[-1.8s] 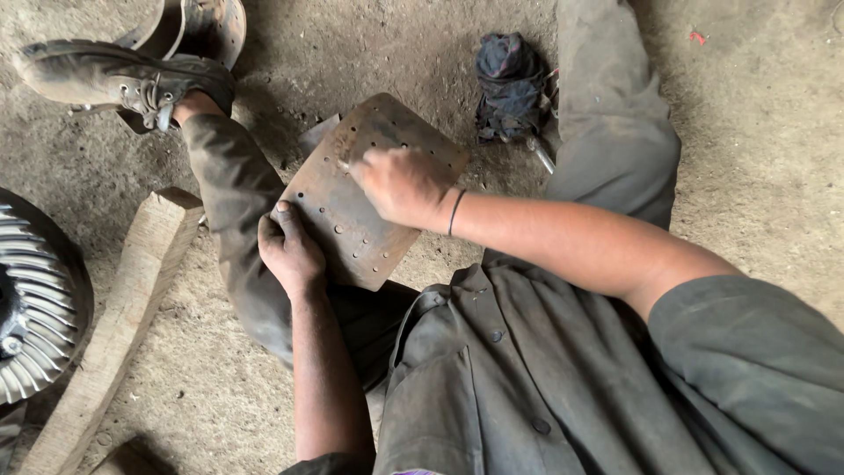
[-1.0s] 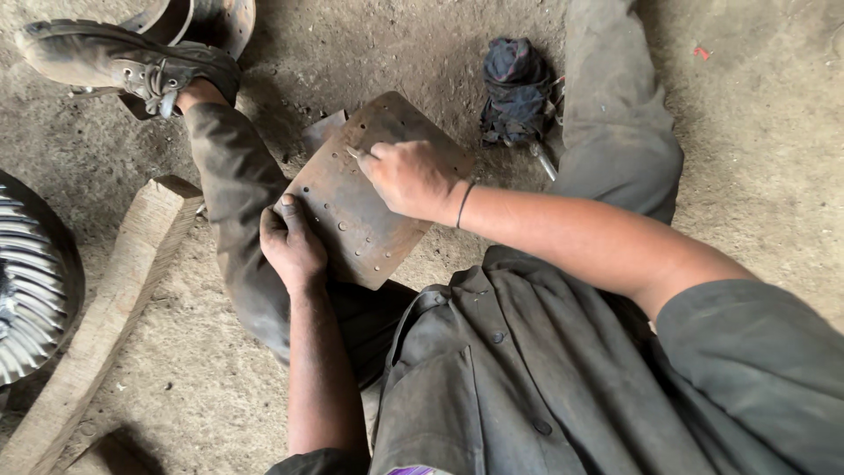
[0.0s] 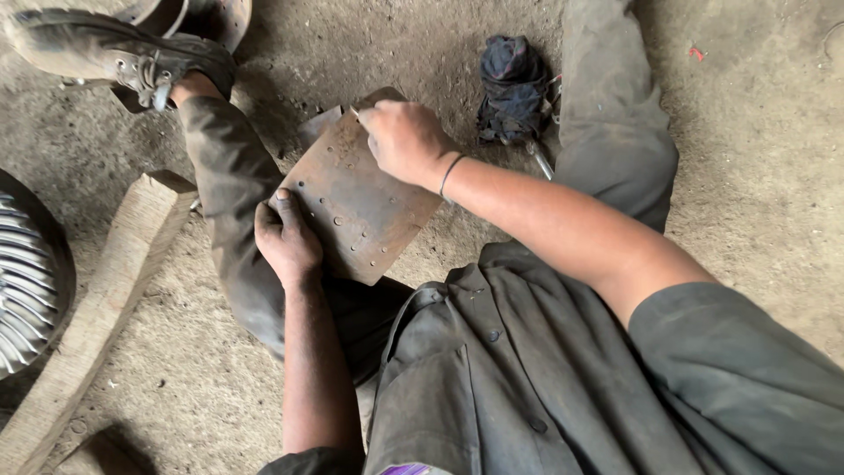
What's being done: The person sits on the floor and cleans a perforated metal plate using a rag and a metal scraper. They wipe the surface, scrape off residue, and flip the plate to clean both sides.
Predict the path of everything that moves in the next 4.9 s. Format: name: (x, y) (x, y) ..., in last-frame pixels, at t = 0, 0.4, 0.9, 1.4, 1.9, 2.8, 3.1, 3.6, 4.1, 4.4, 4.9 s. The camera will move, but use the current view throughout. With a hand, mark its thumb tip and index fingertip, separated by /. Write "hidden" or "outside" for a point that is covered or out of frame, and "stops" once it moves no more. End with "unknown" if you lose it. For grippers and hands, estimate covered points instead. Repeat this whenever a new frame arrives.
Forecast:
knife-like metal scraper: (359, 115) (359, 140) (384, 129) (377, 161) (383, 192) (376, 187) (375, 181) (372, 150) (382, 176) (363, 151) (377, 180)
right hand: (376, 137)/(370, 134) (378, 137)/(369, 139) (397, 137)/(379, 124) (399, 179)/(376, 163) (411, 199)/(374, 191) (392, 186)/(367, 178) (394, 185)/(369, 178) (392, 157)/(372, 145) (394, 174)/(367, 169) (380, 153)/(357, 145) (392, 169)/(359, 174)

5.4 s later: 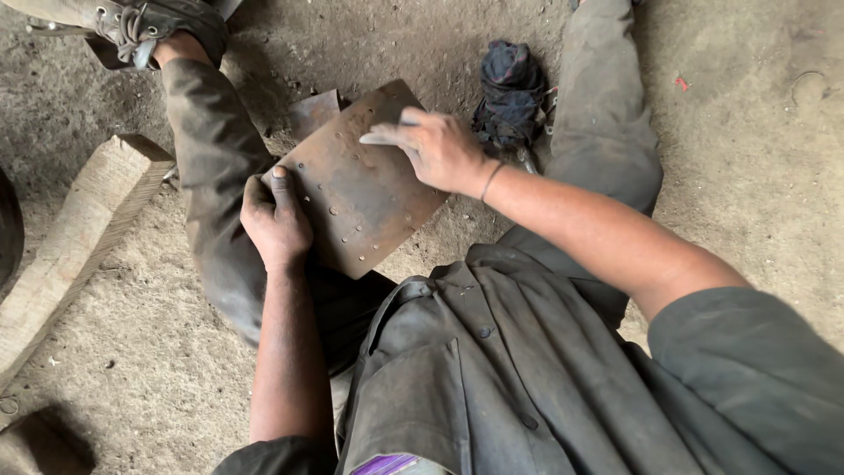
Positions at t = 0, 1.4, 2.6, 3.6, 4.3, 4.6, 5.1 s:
curved rusty perforated metal plate (brake shoe): (356, 179) (361, 180) (367, 158) (400, 105) (391, 109) (385, 109) (379, 123)
knife-like metal scraper: (380, 139) (360, 149) (422, 108) (445, 162) (409, 157) (397, 149) (395, 125)
left hand: (277, 167)/(284, 184) (274, 164)/(285, 185) (279, 123)/(280, 151) outside/(344, 20) (340, 3)/(332, 17) (329, 1)/(320, 11) (332, 12)/(321, 27)
right hand: (396, 135)/(366, 131) (382, 132)/(346, 132) (432, 118)/(417, 95) (458, 209)/(461, 159) (442, 179)/(427, 159) (437, 170)/(420, 138) (424, 150)/(427, 157)

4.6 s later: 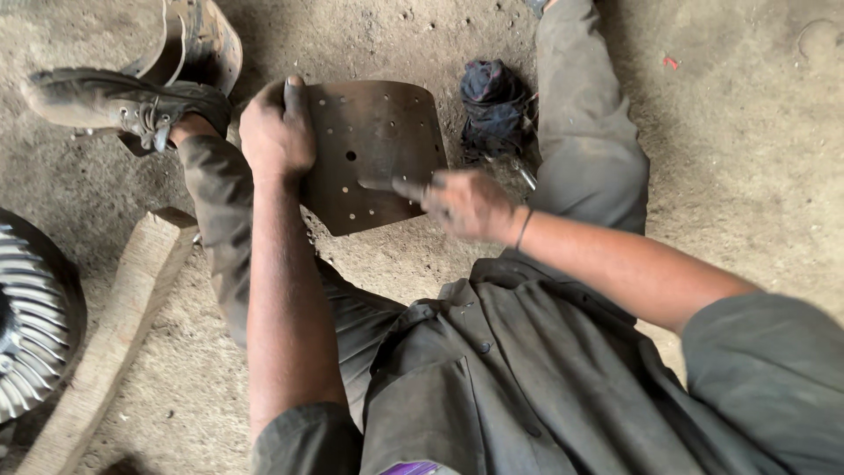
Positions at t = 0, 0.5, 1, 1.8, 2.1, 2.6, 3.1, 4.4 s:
knife-like metal scraper: (388, 187) (381, 166) (392, 143) (387, 196) (390, 181) (403, 170) (426, 134) (434, 109)
left hand: (296, 77)/(293, 86) (300, 86)/(297, 99) (295, 91)/(295, 105) (290, 82)/(289, 97) (288, 68)/(291, 83) (300, 59)/(302, 92) (299, 59)/(306, 95) (292, 64)/(297, 97)
right hand: (429, 198)/(406, 172) (412, 183)/(417, 188) (419, 192)/(425, 197) (428, 200)/(408, 186) (426, 188)/(405, 159) (432, 183)/(430, 182) (440, 173)/(423, 143) (443, 149)/(440, 134)

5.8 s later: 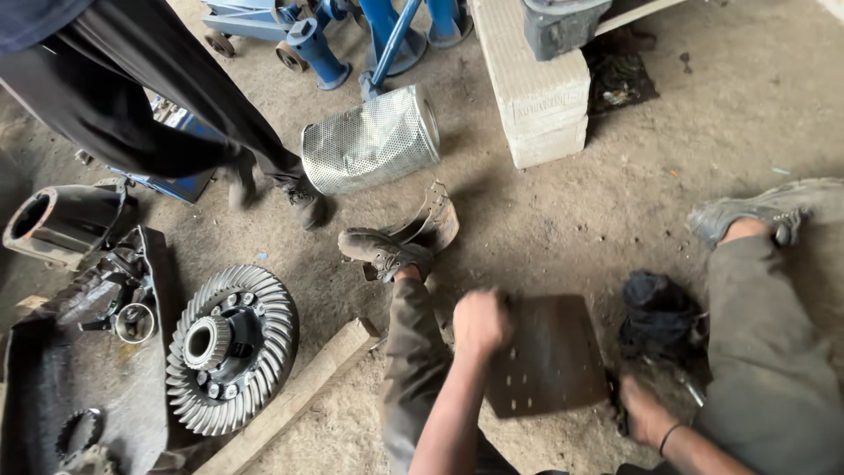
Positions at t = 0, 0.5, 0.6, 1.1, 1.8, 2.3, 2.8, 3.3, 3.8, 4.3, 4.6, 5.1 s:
curved rusty perforated metal plate (brake shoe): (543, 354) (540, 308) (544, 302) (589, 305) (596, 307) (569, 315) (565, 311) (566, 302) stops
knife-like metal scraper: (616, 402) (595, 285) (581, 288) (626, 321) (634, 373) (620, 329) (598, 321) (551, 351) (541, 331) (551, 341) (534, 324) (537, 325)
left hand: (510, 300)/(503, 302) (492, 344)/(485, 348) (504, 350)/(496, 352) (554, 366)/(539, 367) (563, 353)/(561, 349) (541, 360)/(521, 351) (545, 371)/(505, 363) (534, 363)/(516, 354) (514, 349)/(510, 348) (529, 353)/(520, 352) (516, 338)/(508, 344) (520, 340)/(509, 343)
right hand: (618, 370)/(603, 380) (578, 303)/(599, 280) (571, 313)/(595, 286) (607, 335)/(624, 325) (615, 335)/(617, 338) (599, 345)/(610, 336) (607, 348)/(603, 331) (567, 352)/(566, 349) (552, 331)/(561, 327) (570, 341)/(575, 336) (550, 325)/(560, 323) (557, 324)/(564, 322)

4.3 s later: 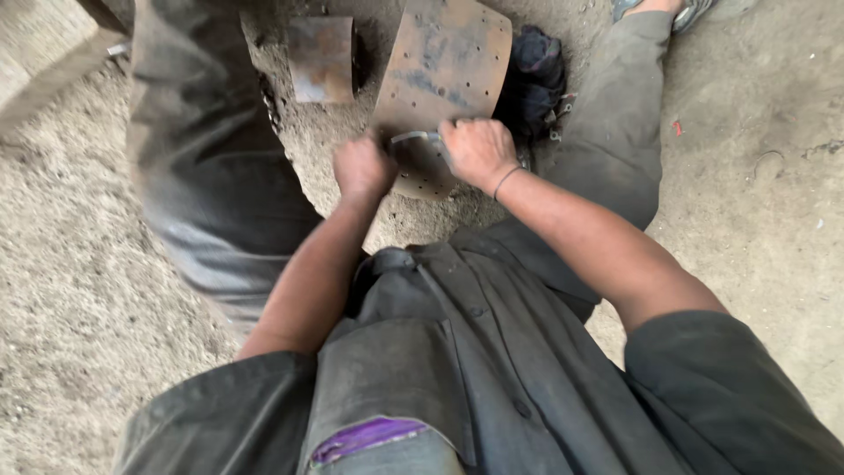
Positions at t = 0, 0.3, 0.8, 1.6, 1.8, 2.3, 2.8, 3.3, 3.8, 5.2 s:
knife-like metal scraper: (422, 135) (408, 107) (412, 110) (419, 122) (420, 114) (427, 125) (426, 129) (427, 117) (429, 124) (433, 127)
left hand: (389, 143)/(376, 139) (378, 120)/(364, 125) (382, 124)/(366, 125) (387, 131)/(375, 136) (388, 123)/(376, 125) (395, 129)/(380, 131) (391, 118)/(374, 116) (398, 109)/(377, 105) (396, 114)/(381, 109) (387, 124)/(381, 110)
right hand: (447, 139)/(453, 135) (430, 114)/(441, 114) (439, 115)/(447, 114) (445, 128)/(452, 128) (448, 120)/(454, 119) (443, 132)/(455, 132) (446, 132)/(455, 133) (437, 132)/(454, 132) (441, 137)/(456, 139) (459, 146)/(460, 144)

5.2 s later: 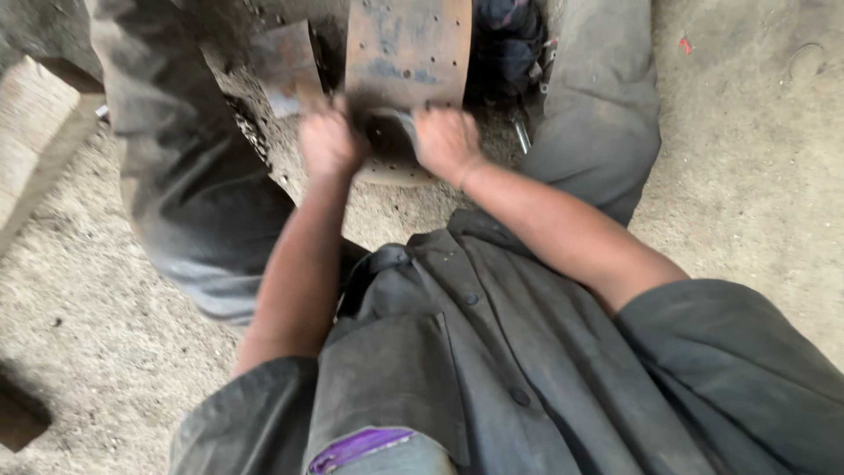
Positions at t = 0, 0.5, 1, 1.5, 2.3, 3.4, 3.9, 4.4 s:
knife-like metal scraper: (394, 115) (396, 122) (385, 111) (375, 110) (394, 125) (388, 129) (395, 141) (402, 140)
left hand: (351, 125)/(342, 113) (353, 131)/(347, 116) (338, 124)/(333, 110) (327, 126)/(325, 110) (346, 141)/(342, 124) (342, 148)/(337, 127) (353, 150)/(344, 142) (360, 157)/(352, 139)
right hand: (424, 126)/(425, 123) (417, 130)/(425, 127) (410, 119)/(418, 115) (403, 117)/(409, 114) (415, 126)/(422, 124) (408, 128)/(419, 126) (413, 137)/(424, 135) (418, 138)/(427, 135)

